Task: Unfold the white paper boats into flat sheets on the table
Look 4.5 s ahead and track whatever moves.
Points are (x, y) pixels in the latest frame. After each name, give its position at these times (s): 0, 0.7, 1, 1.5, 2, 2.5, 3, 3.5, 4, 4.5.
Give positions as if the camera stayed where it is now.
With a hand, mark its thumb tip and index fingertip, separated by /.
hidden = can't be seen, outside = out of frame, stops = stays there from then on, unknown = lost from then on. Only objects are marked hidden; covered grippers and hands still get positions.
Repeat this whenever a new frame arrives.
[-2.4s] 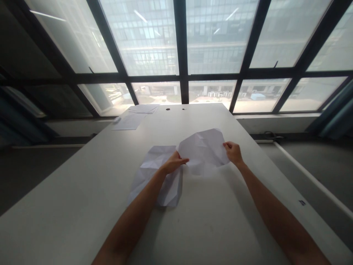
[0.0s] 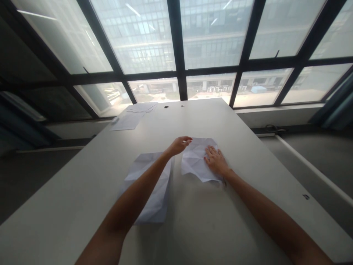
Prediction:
creased white paper sheet: (201, 159) (202, 164) (202, 166) (202, 165) (203, 165) (202, 164) (202, 164) (203, 164) (203, 164) (202, 160)
left hand: (190, 142)/(193, 141) (197, 163)/(195, 152) (198, 165)/(196, 153) (198, 164)/(196, 152) (198, 165)/(196, 153) (196, 165)/(195, 154) (197, 165)/(196, 154) (198, 165)/(200, 154) (199, 166)/(198, 154) (193, 159)/(194, 158)
right hand: (205, 158)/(206, 149) (210, 152)/(212, 144) (200, 150)/(202, 142) (202, 153)/(202, 145) (209, 158)/(210, 150) (206, 163)/(207, 152) (207, 162)/(207, 151) (203, 166)/(202, 154) (210, 160)/(211, 150) (211, 157)/(211, 158)

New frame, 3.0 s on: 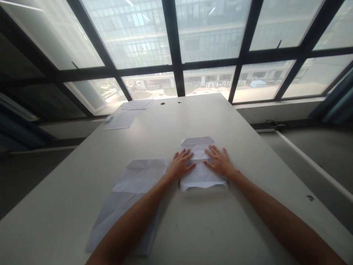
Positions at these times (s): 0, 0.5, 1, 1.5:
left hand: (195, 165)/(194, 153) (196, 165)/(198, 154) (197, 166)/(196, 153) (191, 158)/(191, 157)
right hand: (205, 161)/(206, 149) (201, 166)/(200, 153) (208, 159)/(210, 149) (210, 156)/(209, 157)

